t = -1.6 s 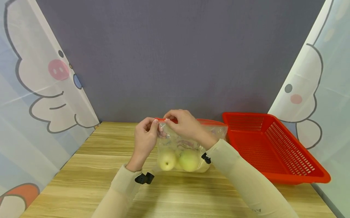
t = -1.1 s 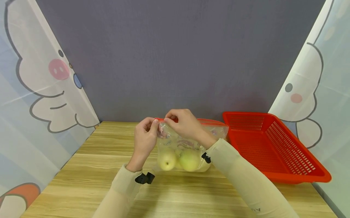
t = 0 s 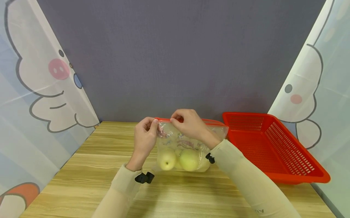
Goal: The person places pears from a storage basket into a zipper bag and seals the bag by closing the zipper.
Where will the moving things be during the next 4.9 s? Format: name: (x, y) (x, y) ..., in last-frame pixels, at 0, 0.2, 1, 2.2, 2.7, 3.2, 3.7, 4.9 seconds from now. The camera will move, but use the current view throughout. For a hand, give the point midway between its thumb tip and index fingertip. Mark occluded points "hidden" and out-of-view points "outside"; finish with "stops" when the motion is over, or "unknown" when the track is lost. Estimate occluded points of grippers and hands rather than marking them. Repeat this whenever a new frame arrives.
right hand: (169, 122) (170, 122) (175, 123) (180, 123) (181, 123) (182, 123) (184, 124) (189, 124)

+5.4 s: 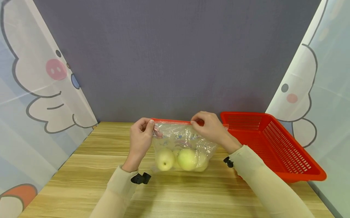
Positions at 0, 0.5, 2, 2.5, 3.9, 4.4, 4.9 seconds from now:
right hand: (192, 124) (194, 124) (200, 125) (202, 125) (207, 126) (210, 126) (213, 126)

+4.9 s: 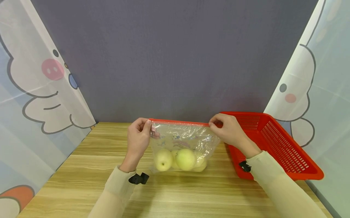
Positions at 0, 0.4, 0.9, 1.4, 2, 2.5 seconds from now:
right hand: (211, 125) (214, 125) (216, 126) (219, 126) (222, 127) (219, 133)

